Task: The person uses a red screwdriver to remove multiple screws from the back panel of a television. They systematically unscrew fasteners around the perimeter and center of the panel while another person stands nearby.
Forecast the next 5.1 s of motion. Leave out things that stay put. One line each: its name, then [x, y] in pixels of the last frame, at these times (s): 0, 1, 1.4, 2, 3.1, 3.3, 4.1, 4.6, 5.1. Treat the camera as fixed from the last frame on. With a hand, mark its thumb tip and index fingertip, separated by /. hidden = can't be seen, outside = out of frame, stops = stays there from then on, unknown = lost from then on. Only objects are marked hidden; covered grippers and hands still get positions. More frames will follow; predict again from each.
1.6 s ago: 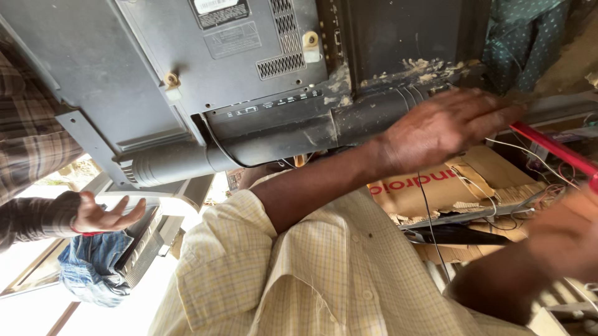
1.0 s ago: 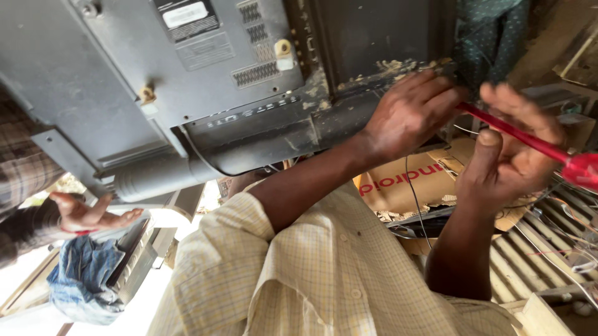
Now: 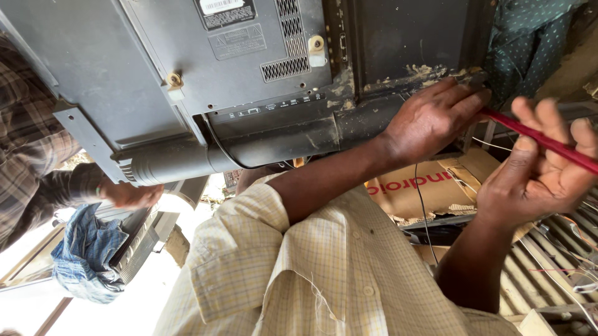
red screwdriver: [551, 145] [519, 104] [510, 92] [580, 172] [567, 202] [567, 205] [578, 221] [569, 225] [560, 221]
left hand: [481, 120]/[488, 90] [289, 171]/[255, 160] [246, 139]/[175, 184] [353, 151]/[344, 116] [348, 144]/[340, 111] [349, 144]/[340, 111] [423, 122]/[429, 101] [388, 114]/[396, 104] [379, 108]/[392, 102]

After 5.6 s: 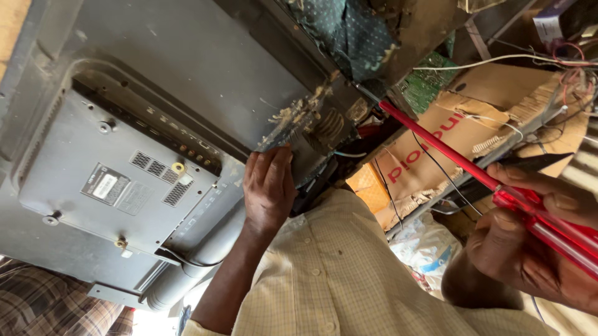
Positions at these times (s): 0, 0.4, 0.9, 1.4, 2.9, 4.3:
red screwdriver: [493, 185] [492, 171] [475, 160] [460, 156] [456, 133] [505, 90]
left hand: [285, 154]/[288, 148] [286, 154]/[287, 147] [287, 155]/[289, 146] [288, 155]/[289, 145] [288, 154]/[290, 140] [413, 87]/[398, 87]
right hand: [515, 210]/[525, 179] [521, 180]/[558, 166] [479, 162]/[532, 149] [451, 177]/[523, 154] [551, 212]/[491, 174] [424, 84]/[439, 63]

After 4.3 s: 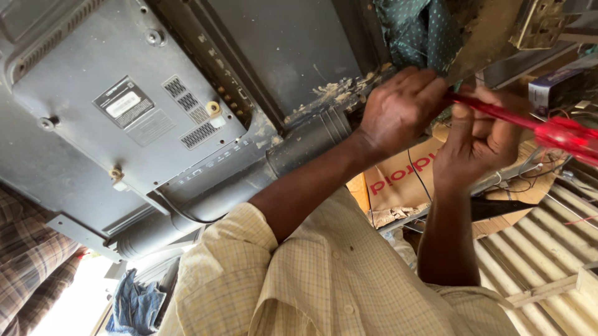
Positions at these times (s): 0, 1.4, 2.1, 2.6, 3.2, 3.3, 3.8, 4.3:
red screwdriver: [533, 124] [525, 143] [510, 155] [517, 146] [516, 149] [517, 149] [532, 156] [531, 167]
left hand: [450, 100]/[438, 96] [381, 97]/[388, 59] [349, 82]/[343, 58] [338, 84]/[332, 65] [341, 83]/[334, 65] [340, 83]/[333, 65] [341, 79]/[336, 65] [367, 103]/[370, 68]
right hand: [461, 100]/[481, 85] [450, 105]/[479, 94] [441, 108]/[484, 84] [446, 114]/[488, 97] [451, 111]/[494, 94] [453, 116]/[498, 100] [469, 118]/[520, 104] [501, 152]/[587, 139]

